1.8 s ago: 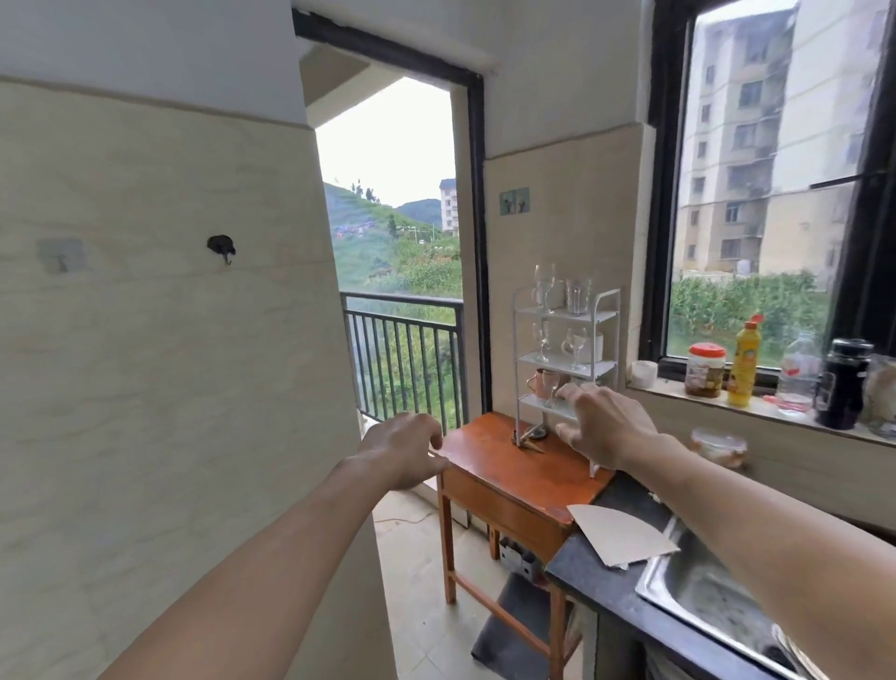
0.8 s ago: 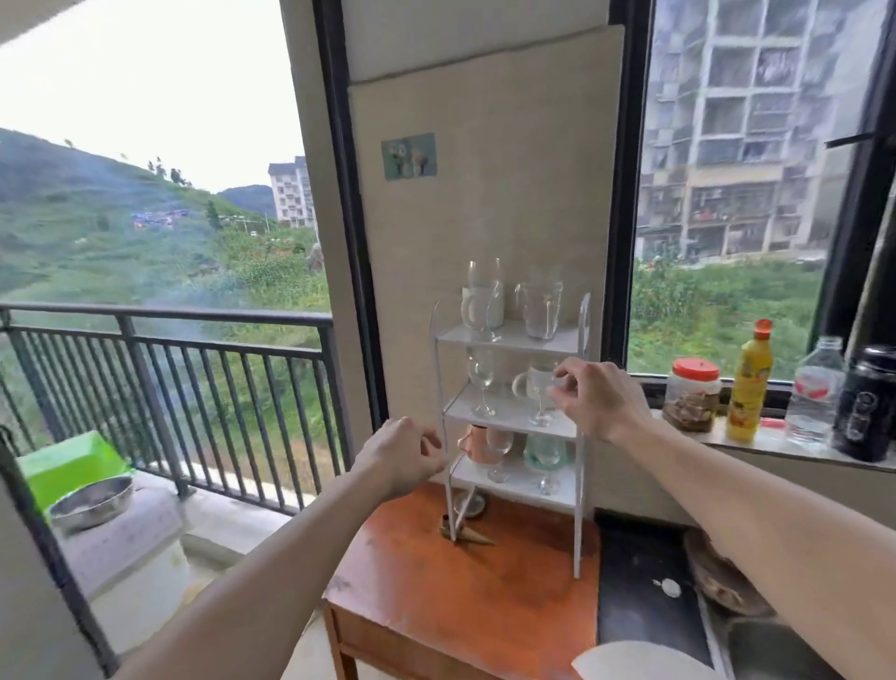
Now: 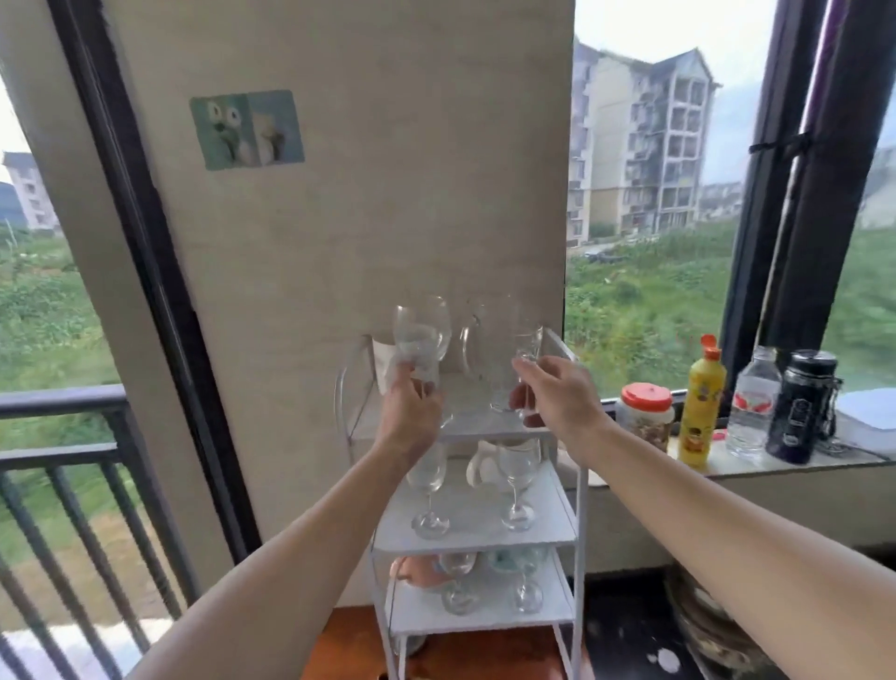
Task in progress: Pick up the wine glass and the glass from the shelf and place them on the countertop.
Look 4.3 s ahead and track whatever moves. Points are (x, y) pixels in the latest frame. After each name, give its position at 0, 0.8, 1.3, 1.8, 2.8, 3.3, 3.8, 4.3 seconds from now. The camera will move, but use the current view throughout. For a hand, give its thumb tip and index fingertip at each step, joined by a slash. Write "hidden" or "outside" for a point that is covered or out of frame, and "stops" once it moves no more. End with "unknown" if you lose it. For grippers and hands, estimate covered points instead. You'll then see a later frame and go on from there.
large wine glass: (421, 348) (618, 503) hidden hidden hidden hidden hidden hidden
grid-patterned glass mug: (512, 370) (767, 549) hidden hidden hidden hidden hidden hidden
left hand: (434, 390)/(425, 364) (657, 504)/(611, 450) unknown
right hand: (516, 359)/(516, 386) (860, 540)/(854, 592) unknown

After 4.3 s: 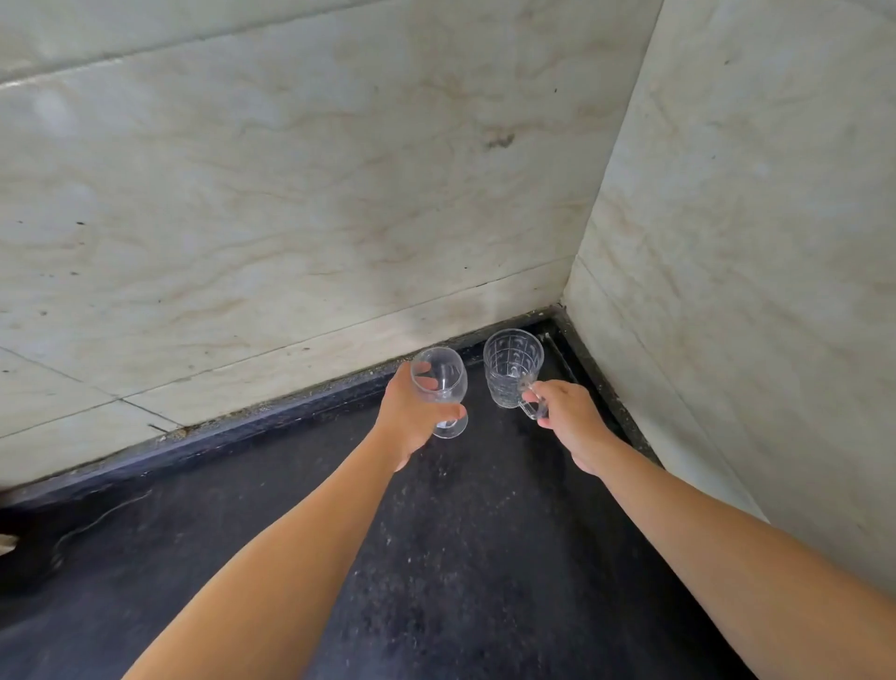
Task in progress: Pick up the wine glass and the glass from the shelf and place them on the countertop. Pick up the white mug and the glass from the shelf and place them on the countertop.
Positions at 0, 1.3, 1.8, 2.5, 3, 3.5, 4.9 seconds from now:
large wine glass: (441, 388) (459, 373) stops
left hand: (465, 413)/(437, 369) outside unknown
right hand: (535, 391)/(525, 411) outside unknown

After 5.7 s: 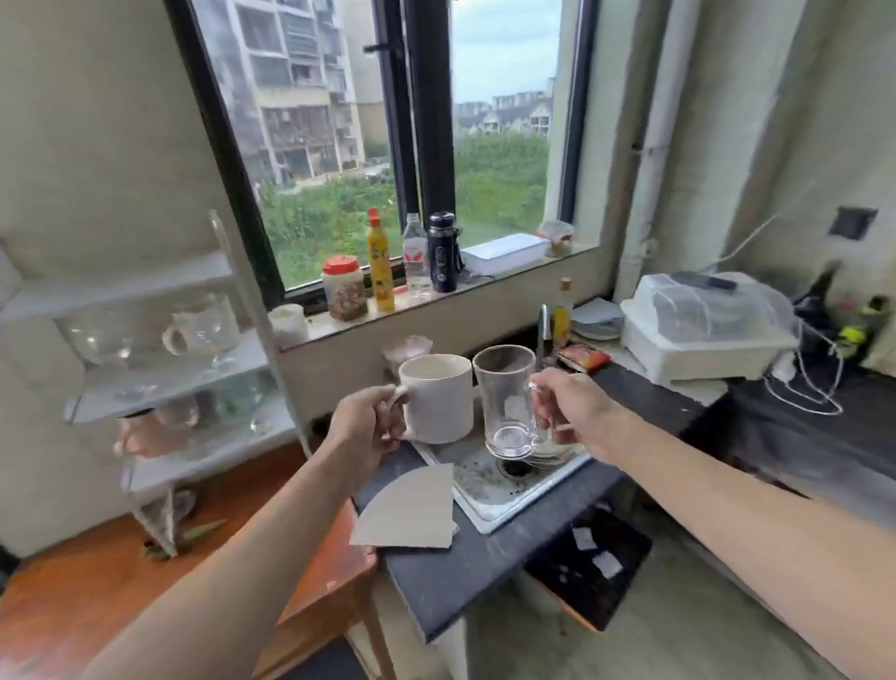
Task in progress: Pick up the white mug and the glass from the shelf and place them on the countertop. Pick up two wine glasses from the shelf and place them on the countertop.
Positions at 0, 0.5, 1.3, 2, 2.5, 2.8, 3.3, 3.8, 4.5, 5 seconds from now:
plain white mug: (435, 398) (749, 436) outside outside outside outside outside outside outside hidden
tall smooth glass mug: (505, 401) (836, 455) outside outside outside outside outside outside hidden hidden
left hand: (391, 393)/(409, 405) (710, 418)/(728, 431) outside outside outside outside outside outside outside (830, 537)/(812, 535)
right hand: (531, 382)/(539, 401) (876, 447)/(892, 466) outside outside outside outside outside outside outside (836, 469)/(807, 462)

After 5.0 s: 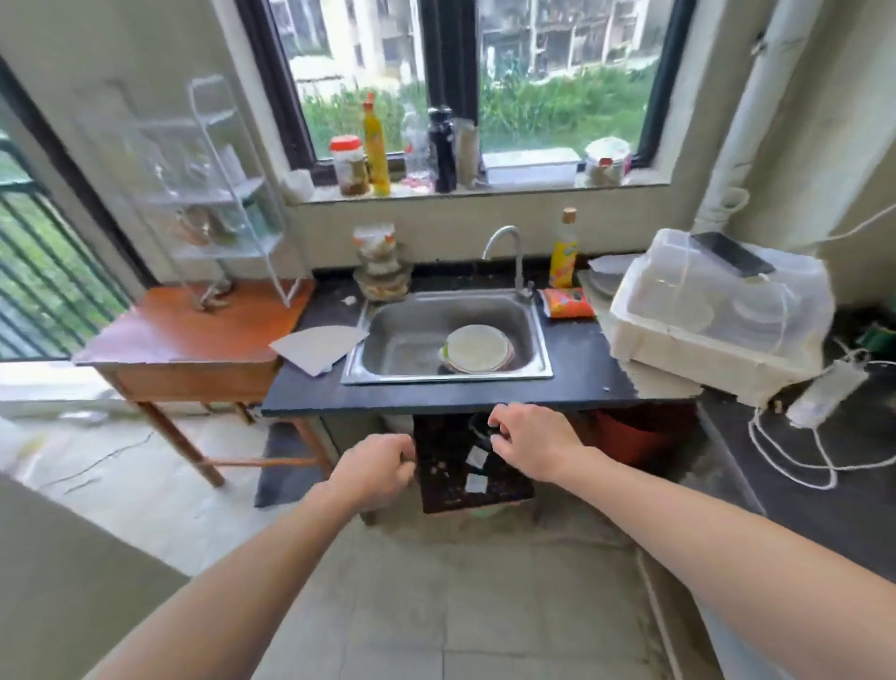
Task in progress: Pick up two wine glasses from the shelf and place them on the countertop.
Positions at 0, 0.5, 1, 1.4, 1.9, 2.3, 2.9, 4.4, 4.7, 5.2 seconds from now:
small wine glass: hidden (153, 168) (153, 168) (153, 168) (153, 168) (150, 165) (159, 176) (589, 487) outside outside
small wine glass: hidden (200, 166) (200, 166) (200, 166) (200, 166) (195, 163) (178, 183) (617, 679) outside hidden
left hand: (413, 460)/(416, 458) (233, 370)/(236, 373) (104, 323)/(108, 327) (94, 247)/(103, 252) (140, 192)/(136, 185) (161, 166)/(152, 162) (171, 174)/(183, 179) (647, 542)/(642, 553) outside outside
right hand: (490, 430)/(488, 418) (303, 319)/(300, 314) (170, 273)/(174, 266) (166, 212)/(174, 199) (184, 177)/(210, 163) (182, 159)/(211, 156) (178, 174)/(207, 185) outside outside unknown

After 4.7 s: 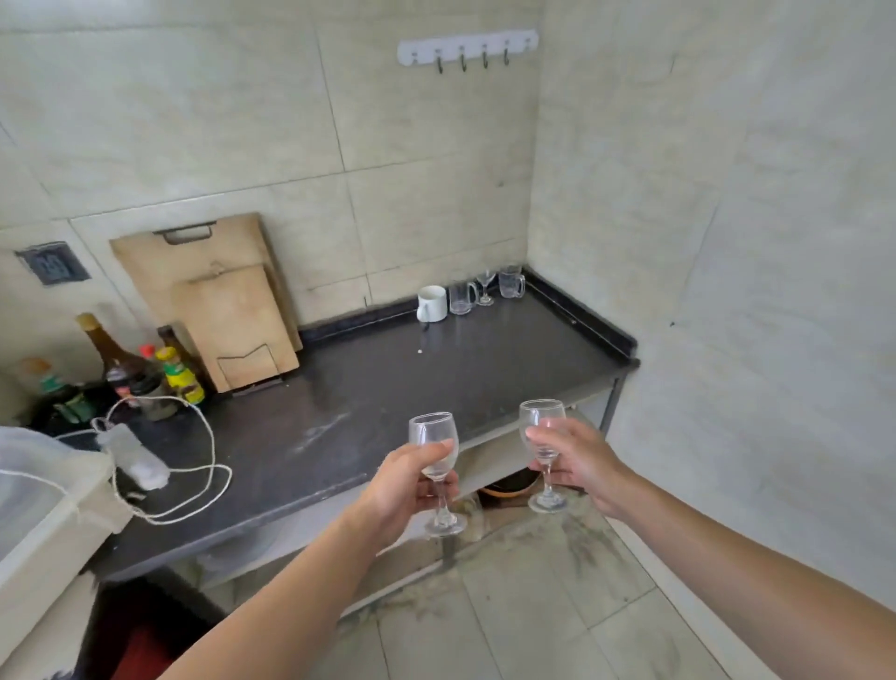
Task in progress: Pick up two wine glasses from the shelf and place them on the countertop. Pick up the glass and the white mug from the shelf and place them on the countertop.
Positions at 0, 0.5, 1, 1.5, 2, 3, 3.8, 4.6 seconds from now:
small wine glass: (437, 468) (495, 328) (497, 256) (506, 249) (511, 252) (507, 263) hidden hidden
small wine glass: (543, 450) (563, 327) (547, 258) (533, 251) (527, 252) (523, 263) hidden hidden
left hand: (451, 446)/(450, 459) (500, 334)/(495, 346) (506, 276)/(499, 283) (509, 283)/(498, 281) (515, 291)/(502, 285) (402, 408)/(391, 412) outside unknown
right hand: (525, 431)/(534, 425) (547, 333)/(554, 332) (540, 275)/(550, 271) (525, 283)/(529, 275) (521, 292)/(524, 281) (421, 368)/(409, 371) outside unknown

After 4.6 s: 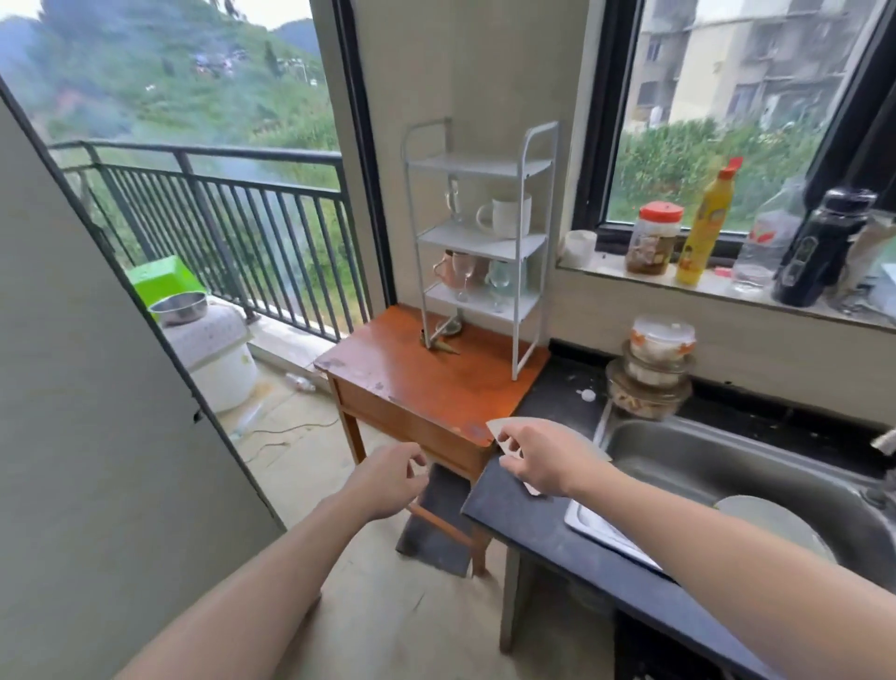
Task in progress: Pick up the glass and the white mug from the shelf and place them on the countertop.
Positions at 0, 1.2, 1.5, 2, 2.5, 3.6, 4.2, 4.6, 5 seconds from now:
ribbed glass mug: (463, 199) (463, 199) (463, 199) (464, 207) (446, 214) (569, 486) hidden hidden hidden
white mug with purple print: (510, 216) (510, 216) (507, 215) (499, 218) (487, 226) (620, 581) hidden hidden hidden
left hand: (426, 474)/(426, 465) (415, 236)/(421, 236) (434, 216)/(438, 206) (458, 191)/(460, 197) (430, 207)/(428, 211) (559, 448)/(532, 442) unknown
right hand: (498, 455)/(498, 439) (473, 216)/(482, 219) (480, 207)/(475, 218) (495, 214)/(483, 220) (486, 221)/(476, 232) (623, 611)/(589, 617) unknown

